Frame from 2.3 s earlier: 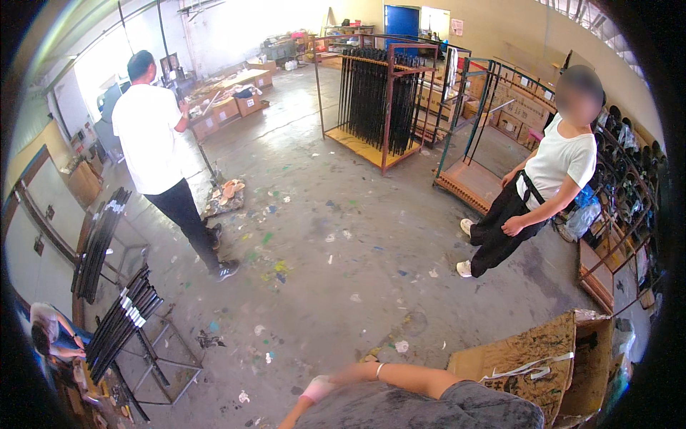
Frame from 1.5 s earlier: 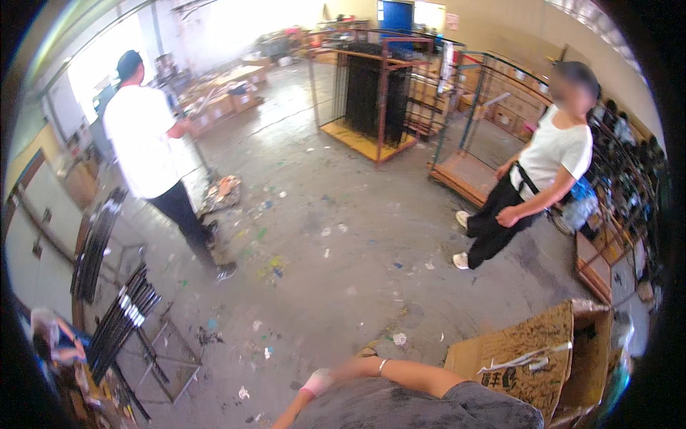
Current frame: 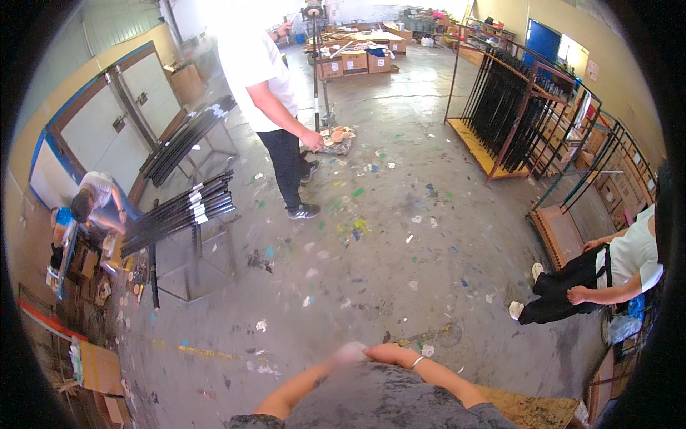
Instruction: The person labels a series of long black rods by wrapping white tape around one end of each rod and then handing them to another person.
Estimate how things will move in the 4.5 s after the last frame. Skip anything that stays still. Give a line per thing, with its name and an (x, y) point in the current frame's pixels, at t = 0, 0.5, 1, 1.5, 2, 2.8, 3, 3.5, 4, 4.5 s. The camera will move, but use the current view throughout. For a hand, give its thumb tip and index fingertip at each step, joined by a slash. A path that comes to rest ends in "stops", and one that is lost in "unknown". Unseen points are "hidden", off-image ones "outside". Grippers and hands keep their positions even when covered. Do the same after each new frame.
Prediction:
long black rod: (315, 80) (315, 80) (315, 80) (398, 96) (431, 98) (444, 150) (443, 150) (444, 157) (463, 167) (461, 157)
white tape strip: hidden hidden (324, 84) (349, 114) (389, 135) (413, 213) (412, 216) (412, 223) (498, 270) (515, 271)
left hand: (370, 358)/(367, 357) (370, 359)/(367, 357) (354, 313)/(350, 296) (317, 142)/(306, 117) (372, 160)/(361, 158) (402, 253)/(399, 241) (399, 257)/(399, 243) (407, 264)/(404, 251) (402, 285)/(402, 278) (432, 244)/(432, 245)
right hand: (364, 354)/(369, 355) (365, 353)/(370, 355) (384, 352)/(378, 340) (420, 364)/(421, 350) (428, 338)/(430, 324) (415, 247)/(413, 240) (416, 248)/(416, 245) (414, 264)/(427, 261) (582, 282)/(583, 289) (603, 321)/(604, 327)

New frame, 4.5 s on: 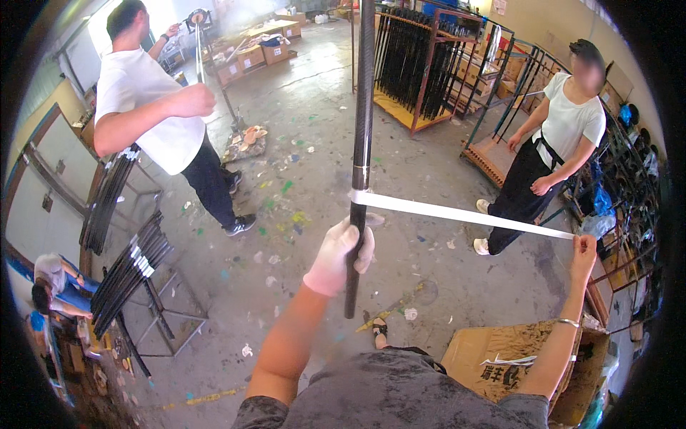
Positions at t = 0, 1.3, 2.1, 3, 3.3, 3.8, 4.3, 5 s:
long black rod: (363, 129) (372, 141) (382, 223) (491, 178) (482, 140) hidden hidden hidden
white tape strip: (466, 217) (492, 228) (510, 334) (529, 357) (529, 357) hidden hidden hidden
left hand: (364, 231)/(365, 229) (376, 211)/(376, 212) (386, 222)/(389, 228) (483, 171)/(490, 174) (464, 197)/(468, 211) (276, 346)/(283, 349) (284, 340)/(293, 341) (310, 324)/(313, 326)
right hand: (577, 236)/(580, 242) (618, 266)/(618, 273) (562, 364)/(566, 365) (565, 374)/(579, 366) (512, 334)/(527, 320) (405, 344)/(409, 328) (413, 329)/(415, 318) (437, 330)/(439, 325)

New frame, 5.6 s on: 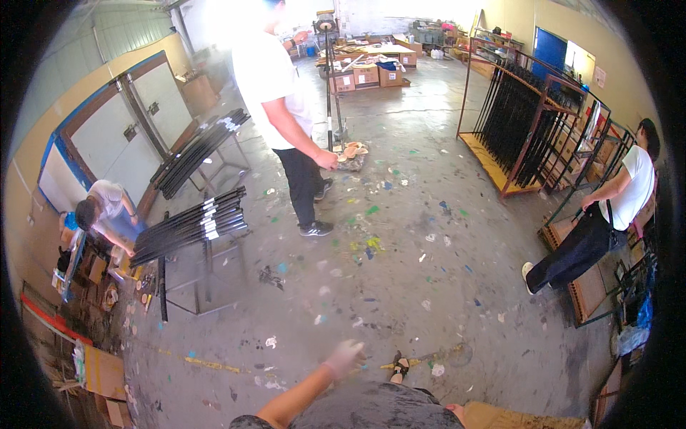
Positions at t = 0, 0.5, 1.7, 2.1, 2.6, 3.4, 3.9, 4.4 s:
long black rod: (329, 102) (329, 102) (462, 126) (488, 155) (457, 161) (477, 195) (492, 202) (486, 201)
white tape strip: hidden hidden (419, 157) (448, 217) (425, 233) (521, 280) (533, 307) (534, 311)
left hand: (363, 345)/(362, 345) (362, 339)/(363, 338) (408, 182)/(393, 178) (443, 254)/(444, 247) (430, 272)/(430, 260) (421, 309)/(421, 300) (459, 285)/(460, 285) (458, 275)/(456, 276)
right hand: (443, 411)/(446, 409) (446, 405)/(450, 402) (460, 390)/(464, 387) (462, 253)/(465, 240) (447, 262)/(449, 264) (605, 308)/(603, 310) (600, 368)/(598, 371) (605, 376)/(602, 380)

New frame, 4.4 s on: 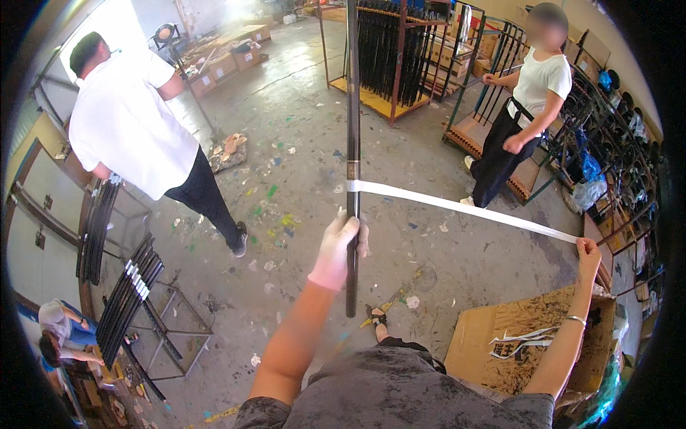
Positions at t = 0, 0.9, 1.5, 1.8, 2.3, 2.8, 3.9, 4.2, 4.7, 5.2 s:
long black rod: (354, 134) (339, 231) (439, 178) (458, 166) (460, 116) hidden hidden hidden hidden hidden
white tape strip: (468, 210) (490, 316) (534, 339) (531, 346) (531, 346) hidden hidden hidden hidden hidden
left hand: (360, 221)/(359, 222) (341, 233)/(344, 243) (435, 169)/(435, 169) (454, 158)/(454, 158) (436, 193)/(439, 204) (278, 389)/(278, 392) (303, 372)/(301, 374) (303, 355)/(305, 356) (306, 364)/(306, 365) (307, 355)/(305, 354)
right hand: (580, 238)/(579, 243) (561, 314)/(564, 317) (573, 340)/(577, 340) (575, 340)/(586, 330) (576, 331)/(590, 324) (474, 321)/(484, 312) (437, 340)/(441, 341) (432, 320)/(435, 319) (436, 331)/(440, 330) (433, 325)/(435, 324)

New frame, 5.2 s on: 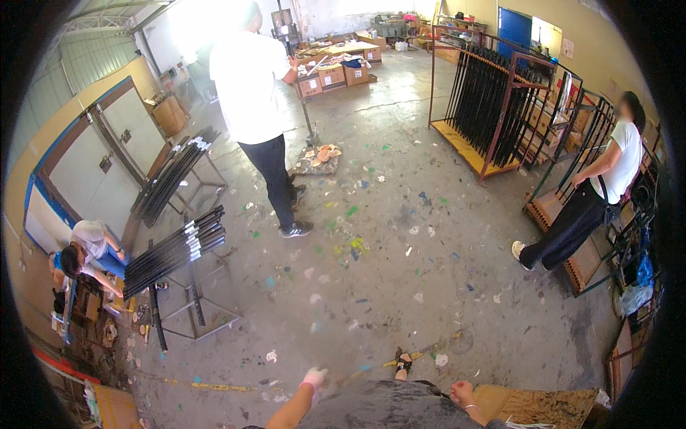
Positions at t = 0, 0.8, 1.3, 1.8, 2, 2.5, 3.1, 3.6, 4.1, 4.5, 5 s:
long black rod: hidden hidden hidden (293, 104) (293, 104) (293, 104) (293, 104) (379, 124) (385, 118) (408, 137) (406, 149)
left hand: (327, 371)/(325, 369) (324, 373)/(322, 374) (325, 370)/(324, 372) (328, 371)/(327, 371) (328, 373)/(327, 374) (338, 358)/(337, 357) (357, 275)/(342, 253) (307, 173)/(297, 161) (383, 202)/(381, 198) (394, 236)/(400, 229) (404, 254)/(404, 247)
right hand: (451, 388)/(454, 387) (448, 392)/(448, 394) (447, 394)/(448, 394) (452, 388)/(453, 389) (453, 387)/(453, 387) (453, 388)/(453, 390) (455, 387)/(455, 387) (459, 391)/(459, 393) (456, 280)/(459, 271) (410, 230)/(410, 225) (432, 247)/(433, 244)

